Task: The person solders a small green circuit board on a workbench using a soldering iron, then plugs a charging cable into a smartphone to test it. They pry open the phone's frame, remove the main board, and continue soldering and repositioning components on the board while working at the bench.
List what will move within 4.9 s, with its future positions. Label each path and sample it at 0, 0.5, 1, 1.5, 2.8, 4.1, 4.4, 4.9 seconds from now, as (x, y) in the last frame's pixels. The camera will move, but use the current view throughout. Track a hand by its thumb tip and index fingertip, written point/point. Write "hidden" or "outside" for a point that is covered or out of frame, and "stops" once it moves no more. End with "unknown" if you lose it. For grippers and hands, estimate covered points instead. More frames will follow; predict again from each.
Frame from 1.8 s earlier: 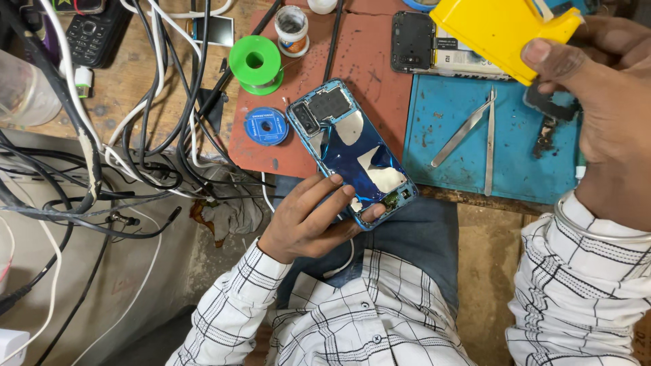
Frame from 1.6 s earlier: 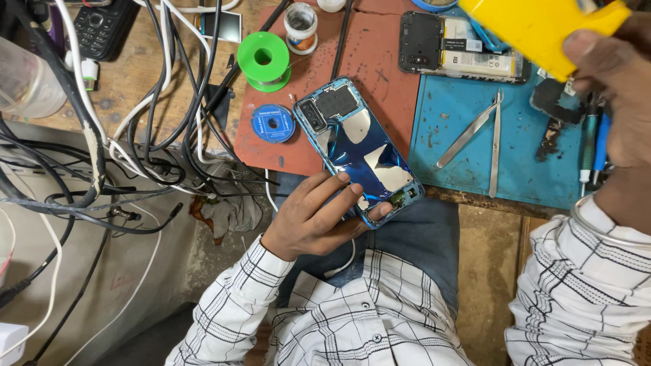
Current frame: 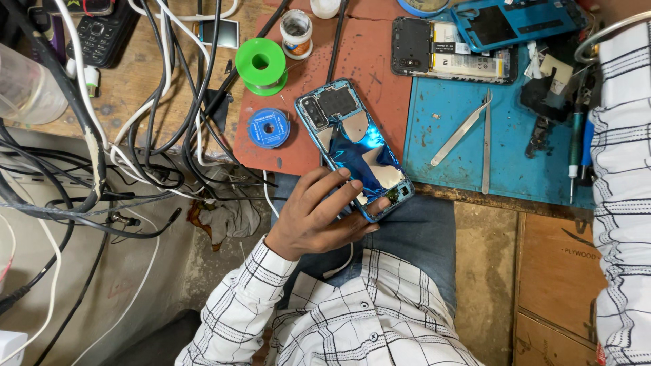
blue smartphone with open back: (355, 148) (357, 148) (370, 142) (373, 137) (384, 128) (364, 109) stops
curved metal tweezers: (459, 133) (459, 133) (459, 133) (459, 133) (459, 133) (458, 123) (490, 191) (399, 219)
small green circuit board: (391, 195) (393, 195) (398, 193) (397, 190) (394, 185) (374, 166) stops
left hand: (377, 221)/(385, 207) (378, 219)/(388, 205) (381, 216)/(379, 200) (377, 210)/(385, 193) (394, 199)/(365, 167) (369, 180)/(351, 177) stops

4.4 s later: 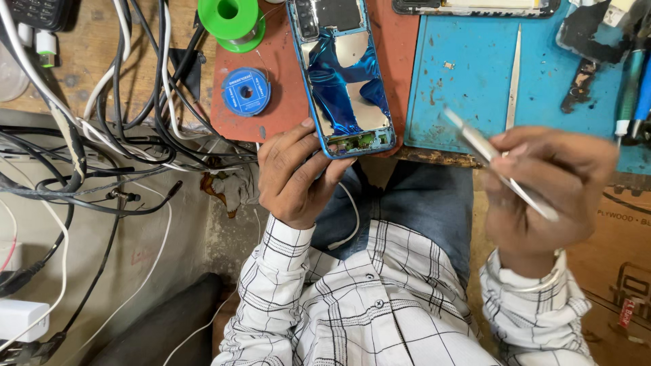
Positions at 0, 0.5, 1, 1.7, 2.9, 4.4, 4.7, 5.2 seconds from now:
blue smartphone with open back: (342, 75) (344, 79) (347, 79) (347, 79) (346, 81) (344, 53) (341, 49) (342, 47)
curved metal tweezers: (500, 165) (398, 195) (397, 187) (395, 178) (398, 177) (420, 157) (418, 151) (419, 151)
small green circuit board: (355, 142) (357, 142) (360, 141) (360, 142) (360, 139) (359, 123) (359, 118) (360, 117)
left hand: (353, 156)/(329, 154) (355, 156)/(329, 156) (357, 154)/(331, 156) (356, 154)/(330, 143) (354, 152)/(328, 139) (357, 138)/(333, 122) (357, 135)/(333, 116) (357, 134)/(333, 115)
right hand: (488, 163)/(510, 156) (395, 203)/(412, 195) (392, 196)/(408, 191) (393, 186)/(400, 175) (396, 192)/(400, 179) (426, 143)/(433, 134) (423, 135)/(429, 125) (420, 141)/(426, 126)

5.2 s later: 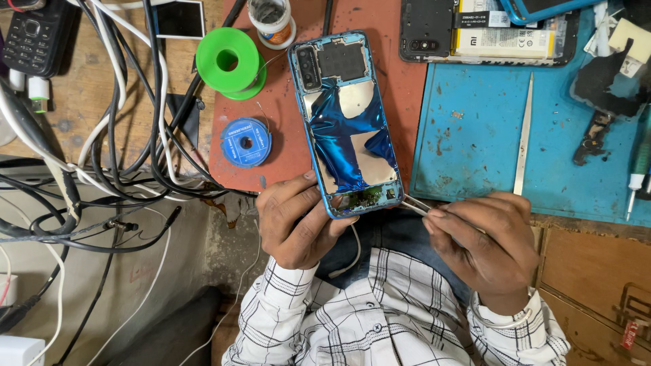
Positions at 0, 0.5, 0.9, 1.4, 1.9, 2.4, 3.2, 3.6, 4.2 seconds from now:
blue smartphone with open back: (346, 124) (345, 127) (346, 133) (344, 137) (343, 137) (343, 135) (337, 130) (338, 123) (343, 125)
curved metal tweezers: (425, 210) (413, 238) (396, 236) (394, 238) (395, 239) (395, 239) (421, 254) (444, 217) (523, 154)
small green circuit board: (364, 198) (362, 204) (361, 210) (359, 219) (359, 219) (361, 215) (387, 238) (414, 205) (420, 209)
left hand: (360, 215)/(335, 197) (360, 215)/(333, 200) (359, 220)/(331, 206) (358, 226)/(330, 212) (358, 226)/(330, 212) (357, 223)/(329, 212) (342, 215)/(321, 203) (328, 209)/(310, 201) (326, 210)/(312, 204)
right hand: (428, 223)/(435, 213) (420, 250)/(432, 240) (395, 255)/(408, 241) (396, 247)/(403, 247) (396, 248)/(398, 251) (405, 251)/(401, 254) (426, 266)/(430, 265) (454, 234)/(460, 232) (510, 207)/(533, 181)

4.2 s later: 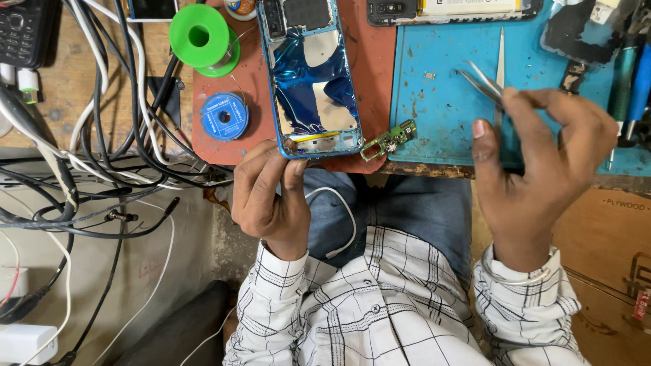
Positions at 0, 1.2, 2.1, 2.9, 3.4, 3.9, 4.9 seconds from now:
blue smartphone with open back: (309, 69) (310, 72) (291, 75) (272, 42) (311, 76) (311, 76) (316, 91)
curved metal tweezers: (490, 89) (511, 88) stops
small green circuit board: (389, 140) (389, 140) hidden (378, 163) (404, 151) (353, 179) (285, 110)
left hand: (300, 155)/(286, 147) (309, 158)/(286, 159) (372, 130)/(356, 141) (359, 109)/(348, 100) (371, 191)/(396, 161) (338, 186)/(326, 194) (279, 117)/(271, 105)
right hand: (477, 137)/(495, 108) (402, 118)/(401, 97) (376, 181)/(413, 123) (373, 185)/(377, 159) (397, 179)/(401, 167) (406, 132)/(405, 92) (357, 207)/(374, 128)

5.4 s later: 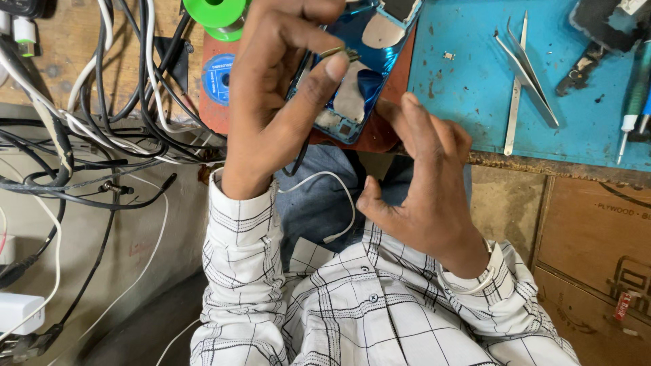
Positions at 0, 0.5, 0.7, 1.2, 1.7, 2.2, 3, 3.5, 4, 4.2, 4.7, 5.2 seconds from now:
small green circuit board: (339, 54) (339, 124) (380, 163) (367, 145) (375, 145) (376, 137) (366, 145) (345, 158) (340, 145) (343, 140) (349, 138) (348, 139)
left hand: (345, 60)/(332, 52) (345, 132)/(336, 117) (362, 182)/(352, 173) (352, 166)/(359, 159) (358, 171)/(366, 161) (368, 168)/(359, 151) (355, 164)/(356, 152) (345, 168)/(327, 163) (346, 149)/(327, 129) (347, 144)/(323, 124) (349, 138)/(325, 127) (350, 133)/(332, 144)
right hand: (371, 180)/(412, 102) (399, 143)/(418, 99) (384, 138)/(392, 112) (413, 118)/(402, 97) (415, 131)/(403, 107) (531, 123)/(551, 99) (401, 118)/(397, 96) (372, 115)/(380, 101) (381, 101)/(376, 84) (393, 99)/(382, 84) (381, 117)/(389, 74) (392, 119)/(394, 75)

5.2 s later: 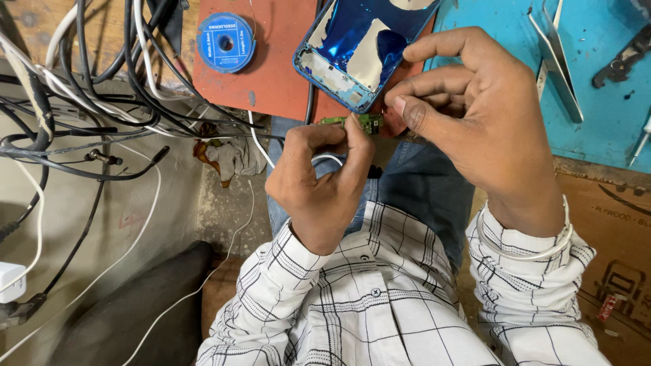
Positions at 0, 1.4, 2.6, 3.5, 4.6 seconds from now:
blue smartphone with open back: (367, 33) (359, 17) (354, 19) stops
small green circuit board: (354, 124) (320, 137) (339, 140) (364, 107) (347, 99)
left hand: (357, 117)/(335, 128) (333, 98)/(301, 128) (359, 150)/(348, 116) (349, 125)/(348, 114) (328, 129)/(331, 105)
right hand: (404, 104)/(412, 54) (401, 82)/(408, 84) (384, 78)/(393, 58) (377, 87)/(377, 79) (357, 73)/(363, 60)

